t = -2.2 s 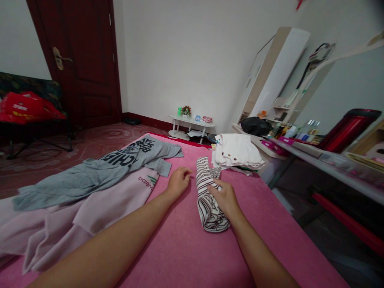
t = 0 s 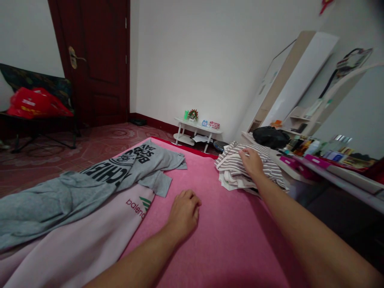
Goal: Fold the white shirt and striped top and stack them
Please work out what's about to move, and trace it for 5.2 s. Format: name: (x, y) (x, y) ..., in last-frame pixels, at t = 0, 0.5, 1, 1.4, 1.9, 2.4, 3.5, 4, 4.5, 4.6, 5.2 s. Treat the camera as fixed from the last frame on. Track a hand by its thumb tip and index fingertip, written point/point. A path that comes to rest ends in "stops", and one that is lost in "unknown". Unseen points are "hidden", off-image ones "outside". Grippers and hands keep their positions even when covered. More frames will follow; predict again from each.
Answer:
striped top: (249, 164) (246, 161) (249, 162) (252, 163) (256, 165) (249, 163) (257, 164) (259, 163) (251, 162) (250, 162) (246, 163)
right hand: (237, 152)/(238, 152) (259, 165)/(272, 167) unknown

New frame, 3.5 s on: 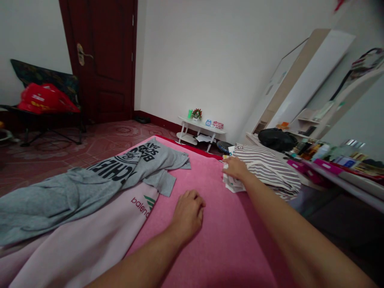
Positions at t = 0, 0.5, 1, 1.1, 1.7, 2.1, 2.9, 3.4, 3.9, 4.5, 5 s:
striped top: (264, 166) (266, 166) (257, 165) (257, 164) (253, 165) (265, 167) (261, 170) stops
grey long-sleeve shirt with black lettering: (101, 180) (101, 180) (101, 180) (101, 180) (101, 180) (101, 180) (101, 180) (101, 180) (101, 180) (125, 166) (144, 166)
left hand: (201, 209)/(205, 208) (200, 210)/(205, 209) (201, 210)/(205, 209) (200, 210)/(205, 208) (200, 209)/(204, 208) (201, 209)/(205, 208) (201, 209)/(205, 208) (206, 218)/(206, 211) unknown
right hand: (226, 169)/(223, 161) (232, 172)/(231, 162) (262, 160)/(260, 157) (266, 161)/(261, 157) (268, 150)/(265, 146) (242, 176)/(235, 173) (280, 188)/(292, 190) (252, 229)/(259, 221) (253, 237)/(258, 227) (256, 240)/(259, 230) (258, 241)/(260, 231)

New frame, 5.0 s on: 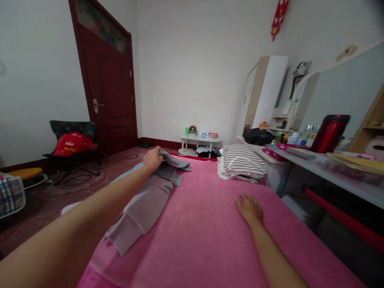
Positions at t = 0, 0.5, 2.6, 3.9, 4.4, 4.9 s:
grey long-sleeve shirt with black lettering: (163, 165) (193, 189) (223, 213) (217, 217) (220, 196) (216, 206)
left hand: (164, 156)/(164, 152) (223, 219)/(223, 197) (202, 200)/(204, 192) (206, 187)/(208, 189) (170, 153)/(173, 153) (191, 173)/(193, 165)
right hand: (239, 199)/(242, 195) (242, 197)/(240, 197) (254, 194)/(254, 188) (229, 205)/(227, 201) (263, 187)/(265, 183) (240, 186)/(242, 184)

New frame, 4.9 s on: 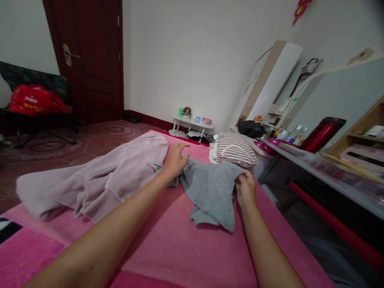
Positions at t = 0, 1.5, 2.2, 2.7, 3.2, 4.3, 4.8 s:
grey long-sleeve shirt with black lettering: (210, 190) (172, 170) (176, 175) (228, 162) (196, 163) (182, 170) (185, 173)
left hand: (188, 154)/(190, 146) (159, 147)/(153, 139) (168, 145)/(169, 141) (168, 107)/(169, 98) (180, 143)/(176, 137) (164, 149)/(161, 150) unknown
right hand: (237, 173)/(238, 171) (209, 188)/(211, 173) (195, 183)/(194, 182) (298, 155)/(303, 157) unknown

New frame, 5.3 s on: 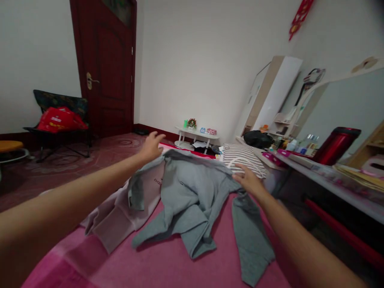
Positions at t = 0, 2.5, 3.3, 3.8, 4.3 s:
grey long-sleeve shirt with black lettering: (193, 192) (181, 224) (187, 225) (193, 212) (193, 212)
left hand: (164, 147)/(166, 139) (153, 206)/(162, 189) (126, 223)/(140, 226) (199, 193)/(198, 185) (199, 171)/(195, 165)

